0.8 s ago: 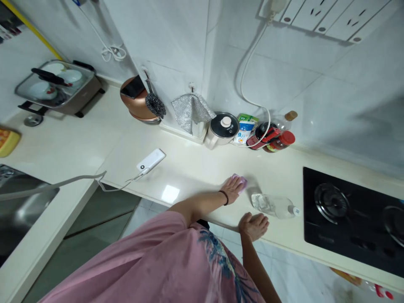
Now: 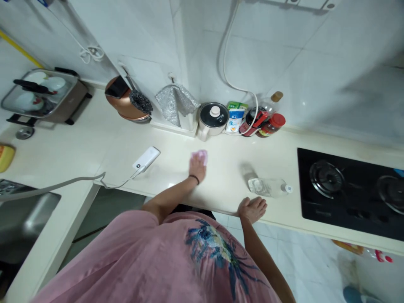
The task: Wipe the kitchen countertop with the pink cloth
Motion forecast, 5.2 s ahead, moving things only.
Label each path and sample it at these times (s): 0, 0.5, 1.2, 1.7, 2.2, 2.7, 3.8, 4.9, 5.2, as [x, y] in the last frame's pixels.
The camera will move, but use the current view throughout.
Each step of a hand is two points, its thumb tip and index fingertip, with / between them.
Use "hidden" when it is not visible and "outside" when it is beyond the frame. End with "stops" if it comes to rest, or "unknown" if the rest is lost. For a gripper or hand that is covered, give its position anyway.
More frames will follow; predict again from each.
pink cloth: [201, 157] [231, 157] [245, 163] [202, 151] [200, 173] [206, 183] [171, 171] [220, 174] [193, 155]
clear plastic water bottle: [270, 188] [270, 188] [270, 188] [270, 188] [270, 188] [270, 188] [238, 176] [267, 185] [266, 185]
left hand: [204, 167]/[203, 156] [230, 167]/[232, 157] [244, 174]/[248, 164] [204, 159]/[202, 149] [201, 184]/[202, 172] [204, 195]/[209, 183] [177, 180]/[170, 169] [219, 187]/[221, 174] [197, 166]/[197, 156]
right hand: [249, 199]/[261, 197] [249, 199]/[261, 198] [249, 200]/[261, 199] [249, 199]/[261, 198] [249, 199]/[261, 197] [249, 199]/[260, 196] [233, 179]/[242, 165] [256, 188]/[278, 182] [249, 199]/[260, 193]

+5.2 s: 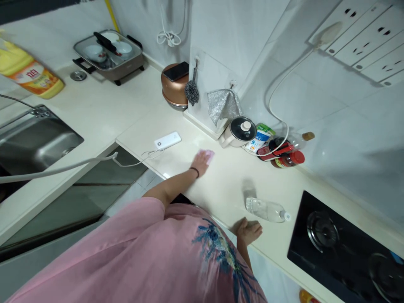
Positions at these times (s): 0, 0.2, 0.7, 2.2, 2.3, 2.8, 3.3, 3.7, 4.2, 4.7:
pink cloth: [208, 156] [192, 142] [227, 176] [248, 186] [240, 196] [227, 161] [233, 209] [184, 163] [216, 191] [214, 161]
left hand: [208, 167]/[211, 158] [205, 155]/[203, 149] [222, 185]/[228, 176] [243, 196]/[251, 190] [234, 207]/[243, 200] [225, 171]/[231, 162] [224, 217]/[235, 212] [183, 174]/[185, 163] [209, 202]/[218, 194] [210, 171]/[216, 161]

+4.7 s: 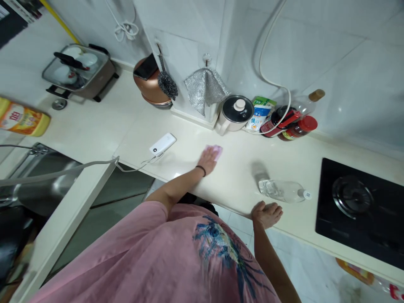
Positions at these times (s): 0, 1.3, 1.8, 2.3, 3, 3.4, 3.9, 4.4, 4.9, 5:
pink cloth: [215, 151] [190, 128] [233, 165] [185, 148] [201, 146] [232, 151] [259, 144] [269, 158] [244, 191] [233, 184]
left hand: [215, 163]/[217, 151] [204, 138]/[201, 132] [230, 177]/[235, 165] [187, 157]/[186, 147] [203, 155]/[203, 144] [231, 160]/[232, 149] [258, 155]/[260, 145] [266, 169]/[272, 160] [238, 201]/[247, 192] [227, 196]/[235, 186]

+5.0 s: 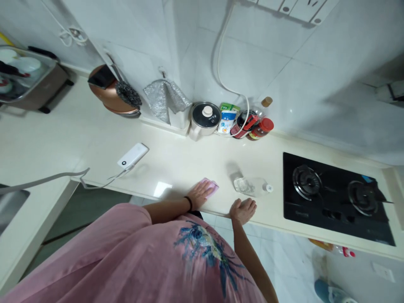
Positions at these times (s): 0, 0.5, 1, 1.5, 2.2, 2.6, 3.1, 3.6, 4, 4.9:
pink cloth: [211, 187] [150, 167] [202, 189] [202, 189] [202, 189] [206, 186] [222, 173] [258, 200] [250, 151] [269, 140]
clear plastic water bottle: [251, 186] [251, 186] [251, 186] [252, 187] [265, 206] [269, 208] [321, 217] [325, 221] stops
white power bank: [133, 157] [133, 157] [133, 157] [138, 153] [183, 166] [182, 170] stops
left hand: [206, 200]/[213, 189] [159, 175]/[152, 166] [179, 170]/[173, 156] [142, 161]/[132, 154] [184, 173]/[175, 163] [207, 191]/[205, 180] [226, 183]/[222, 170] [256, 211]/[263, 201] [254, 165]/[255, 153] [275, 153]/[276, 141]
right hand: [241, 201]/[250, 199] [240, 201]/[247, 198] [242, 198]/[262, 197] [245, 187]/[262, 187] [268, 199]/[263, 200] [268, 201]/[265, 202] [316, 217]/[325, 214] [306, 221]/[315, 224] [280, 211]/[285, 209] [278, 212]/[281, 208]

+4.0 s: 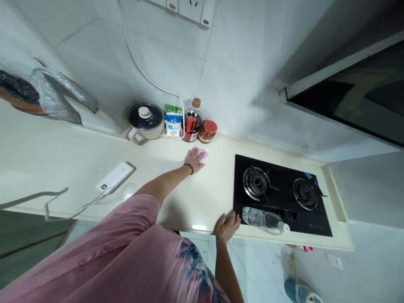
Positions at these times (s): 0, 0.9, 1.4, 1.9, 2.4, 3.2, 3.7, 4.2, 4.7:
pink cloth: [200, 154] [221, 142] [230, 157] [232, 162] [228, 211] [208, 159] [224, 203] [231, 163] [223, 144]
left hand: [205, 168]/[207, 156] [228, 155]/[229, 143] [228, 168]/[233, 160] [233, 173]/[235, 162] [224, 222]/[232, 212] [209, 168]/[212, 159] [220, 210]/[228, 208] [227, 168]/[234, 165] [223, 150]/[224, 142]
right hand: [226, 214]/[234, 211] [225, 215]/[231, 211] [226, 216]/[232, 211] [227, 218]/[236, 213] [233, 224]/[242, 219] [228, 216]/[235, 209] stops

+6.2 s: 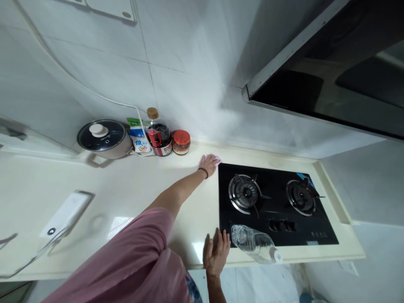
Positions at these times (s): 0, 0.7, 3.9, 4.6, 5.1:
pink cloth: [215, 161] [211, 161] [184, 278] [190, 250] [145, 195]
left hand: [213, 167]/[218, 160] [210, 166]/[215, 163] [177, 258]/[184, 256] [184, 279]/[195, 260] [152, 210]/[151, 195]

